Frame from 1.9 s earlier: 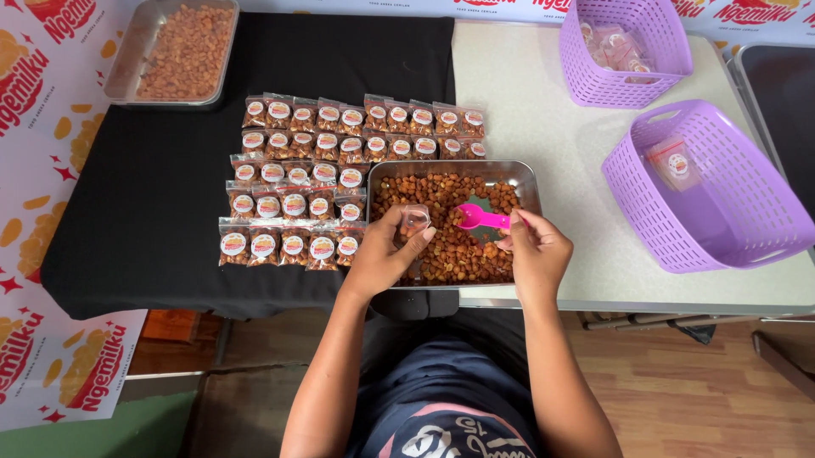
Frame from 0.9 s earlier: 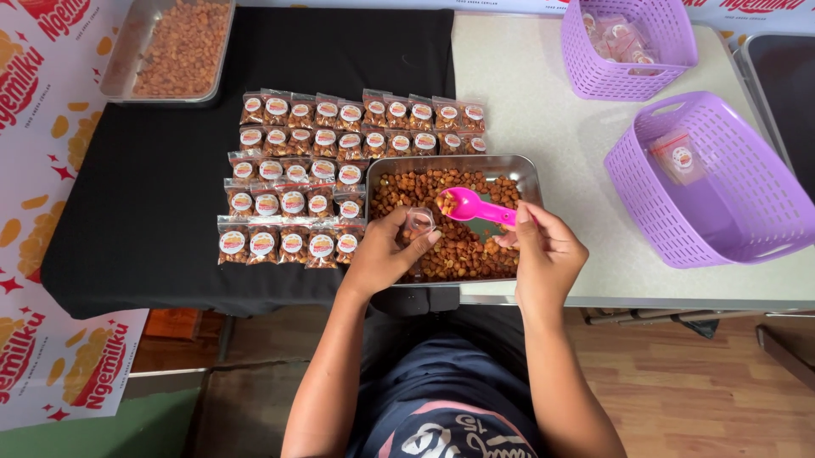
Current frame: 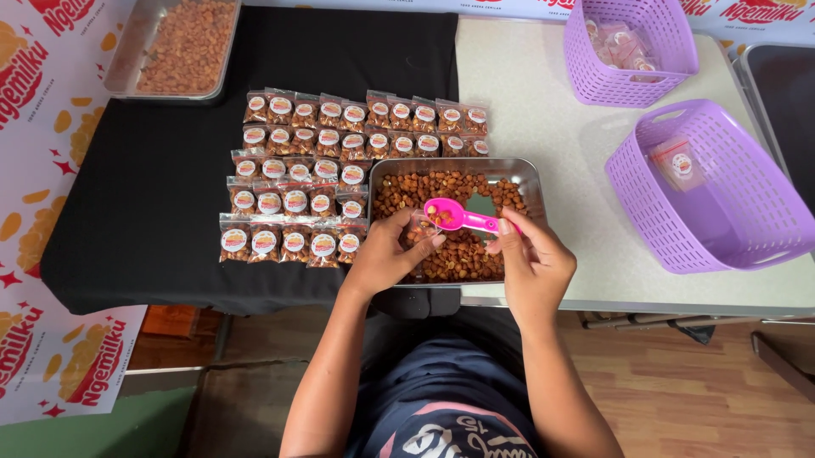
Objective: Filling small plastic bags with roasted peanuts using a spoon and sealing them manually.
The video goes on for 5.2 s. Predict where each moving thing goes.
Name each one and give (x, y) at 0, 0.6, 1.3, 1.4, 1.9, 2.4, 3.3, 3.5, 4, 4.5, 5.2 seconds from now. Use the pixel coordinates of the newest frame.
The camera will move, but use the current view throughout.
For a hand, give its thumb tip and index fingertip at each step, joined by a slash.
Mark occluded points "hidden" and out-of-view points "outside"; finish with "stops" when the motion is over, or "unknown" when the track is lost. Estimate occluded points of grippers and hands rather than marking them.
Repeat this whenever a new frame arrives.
pink plastic measuring spoon: (461, 219) (456, 219) (456, 221) (456, 222) (451, 222) (464, 217) (524, 233) (522, 234) (529, 234) stops
small zip bag of peanuts: (420, 230) (421, 231) (420, 231) (420, 231) (420, 230) (419, 232) (414, 232) (415, 235) (426, 246) stops
left hand: (438, 242)/(430, 229) (437, 241)/(428, 232) (439, 241)/(426, 238) (439, 242)/(424, 238) (438, 241)/(421, 242) (439, 238)/(431, 232) (432, 234)/(431, 227) (437, 239)/(435, 232) (442, 253)/(437, 241) (444, 269)/(436, 248) (441, 253)/(441, 242)
right hand: (504, 223)/(504, 210) (498, 230)/(498, 216) (496, 232)/(495, 219) (497, 232)/(497, 220) (490, 236)/(484, 228) (510, 226)/(507, 215) (557, 220)/(562, 213) (547, 222)/(556, 216) (440, 250)/(434, 231) (438, 251)/(432, 244) (441, 249)/(436, 244)

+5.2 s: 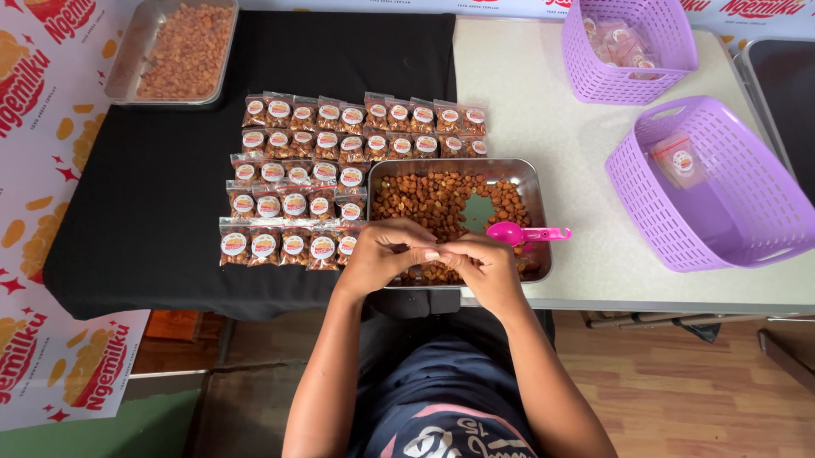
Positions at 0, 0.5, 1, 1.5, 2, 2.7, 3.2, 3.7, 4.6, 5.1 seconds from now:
left hand: (439, 255)/(439, 244) (438, 254)/(442, 234) (441, 276)/(442, 223) (442, 274)/(442, 220) stops

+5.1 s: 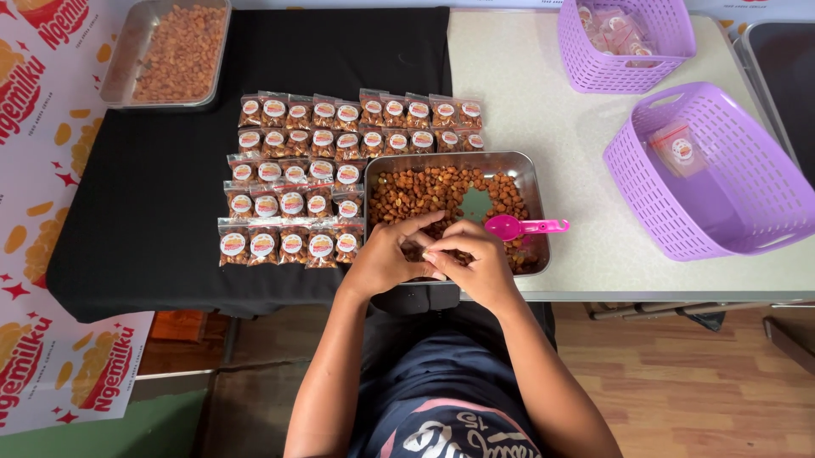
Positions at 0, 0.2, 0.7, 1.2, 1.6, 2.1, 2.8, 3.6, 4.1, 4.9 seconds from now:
small zip bag of peanuts: (424, 252) (424, 253) (425, 245) (429, 241) (427, 241) (426, 243) (427, 243) (259, 9) (263, 55) (260, 66)
left hand: (438, 274)/(444, 211) (439, 275)/(444, 213) (441, 266)/(434, 207) (442, 262)/(431, 203) (441, 260)/(436, 219) (443, 262)/(435, 226) (427, 247)/(438, 233) (274, 17)/(273, 26) (270, 63)/(262, 56) (275, 42)/(253, 36)
right hand: (430, 253)/(429, 247) (432, 251)/(429, 247) (437, 247)/(436, 241) (446, 240)/(447, 240) (447, 238)/(449, 235) (446, 237)/(450, 235) (442, 236)/(449, 234) (434, 226)/(439, 216) (438, 230)/(440, 223) (435, 233)/(438, 226)

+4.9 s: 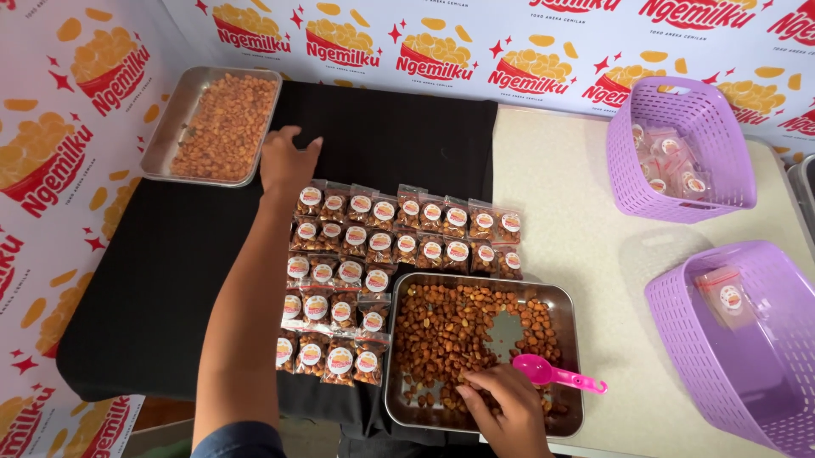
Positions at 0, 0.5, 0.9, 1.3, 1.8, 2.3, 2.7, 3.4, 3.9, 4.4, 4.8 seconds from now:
empty clear zip bag with round label: hidden hidden hidden hidden hidden hidden hidden (732, 302) (631, 306) (473, 370) (467, 375)
left hand: (320, 139)/(299, 128) (455, 296)/(455, 275) (460, 340)/(458, 322) (477, 354)/(473, 338) (464, 349)/(455, 334) (458, 353)/(450, 336) (455, 354)/(448, 336) (455, 353)/(448, 335) (468, 378)/(463, 339) (462, 365)/(474, 352) (454, 376)/(461, 369)
right hand: (461, 388)/(464, 377) (450, 390)/(460, 384) (466, 411)/(470, 404) (471, 403)/(472, 394) (465, 397)/(468, 388) (731, 294)/(722, 285) (733, 322)/(750, 317) (743, 302)/(764, 306) (651, 333)/(636, 331) (489, 384)/(488, 374) (479, 387)/(482, 373)

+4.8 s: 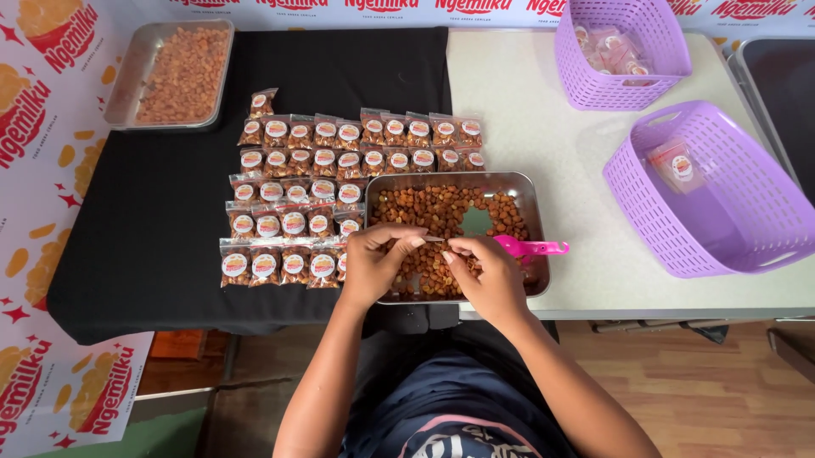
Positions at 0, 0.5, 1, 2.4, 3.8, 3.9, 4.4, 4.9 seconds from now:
empty clear zip bag with round label: (433, 239) (427, 247) (425, 248) (425, 259) (423, 270) stops
left hand: (419, 235)/(425, 228) (433, 257)/(422, 254) (437, 261)/(427, 258) (443, 295)/(443, 243) (442, 300)/(447, 247) stops
right hand: (448, 255)/(449, 242) (440, 269)/(447, 254) (442, 268)/(431, 255) (448, 276)/(424, 270) (440, 277)/(437, 269) (443, 272)/(437, 268) (453, 270)/(447, 280) (452, 273)/(438, 282)

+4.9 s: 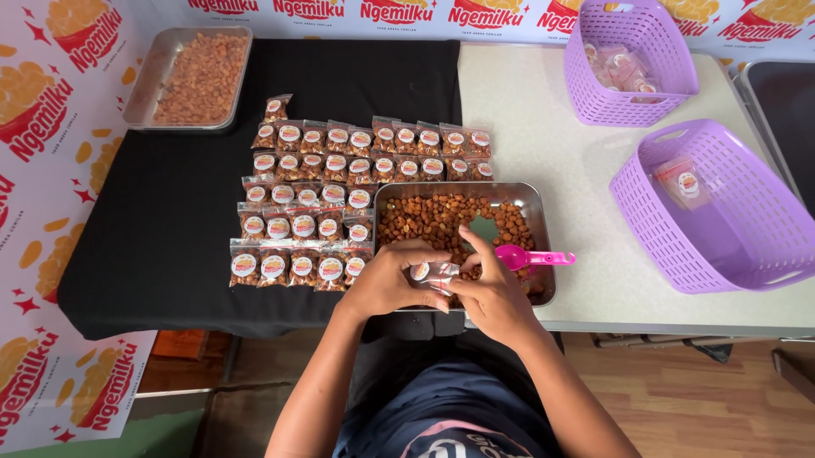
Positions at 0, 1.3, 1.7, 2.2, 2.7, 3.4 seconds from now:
pink plastic measuring spoon: (531, 257) (514, 255) (506, 256) (507, 266) (500, 278) (480, 271)
empty clear zip bag with round label: (433, 275) (421, 261) (420, 255) (419, 254) (425, 259) (425, 260)
left hand: (449, 309)/(453, 255) (440, 280)/(431, 242) (440, 277)/(430, 238) (442, 273)/(432, 235) (449, 281)/(438, 239) (449, 282)/(438, 239)
right hand: (461, 280)/(447, 289) (530, 264)/(525, 256) (521, 268)/(518, 260) (526, 271)/(522, 263) (506, 290)/(511, 273) (481, 283)/(486, 268)

